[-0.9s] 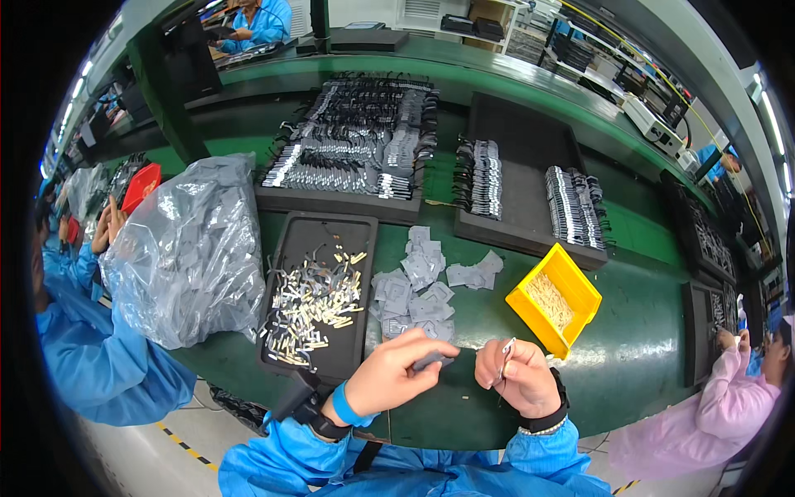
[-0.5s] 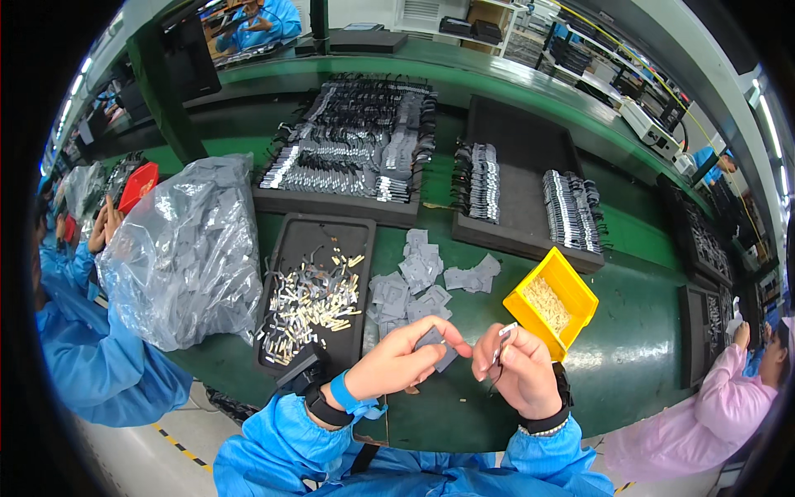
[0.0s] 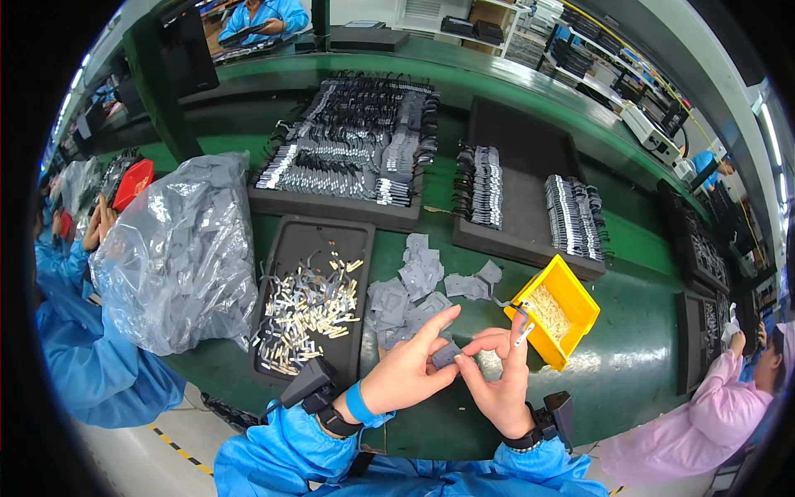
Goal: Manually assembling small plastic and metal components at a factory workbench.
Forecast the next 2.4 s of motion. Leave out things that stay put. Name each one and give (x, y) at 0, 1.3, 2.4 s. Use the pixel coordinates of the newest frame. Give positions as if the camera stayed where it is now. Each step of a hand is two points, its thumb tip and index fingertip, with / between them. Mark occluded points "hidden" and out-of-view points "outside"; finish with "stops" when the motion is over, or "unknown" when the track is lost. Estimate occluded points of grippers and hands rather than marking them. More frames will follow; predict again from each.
metal contact with black wire: (523, 332) (466, 350) (460, 349)
left hand: (455, 371)/(457, 309) (445, 362)/(448, 345) (445, 358)/(452, 344)
right hand: (463, 360)/(506, 313) (468, 363)/(466, 363) (460, 361)/(456, 363)

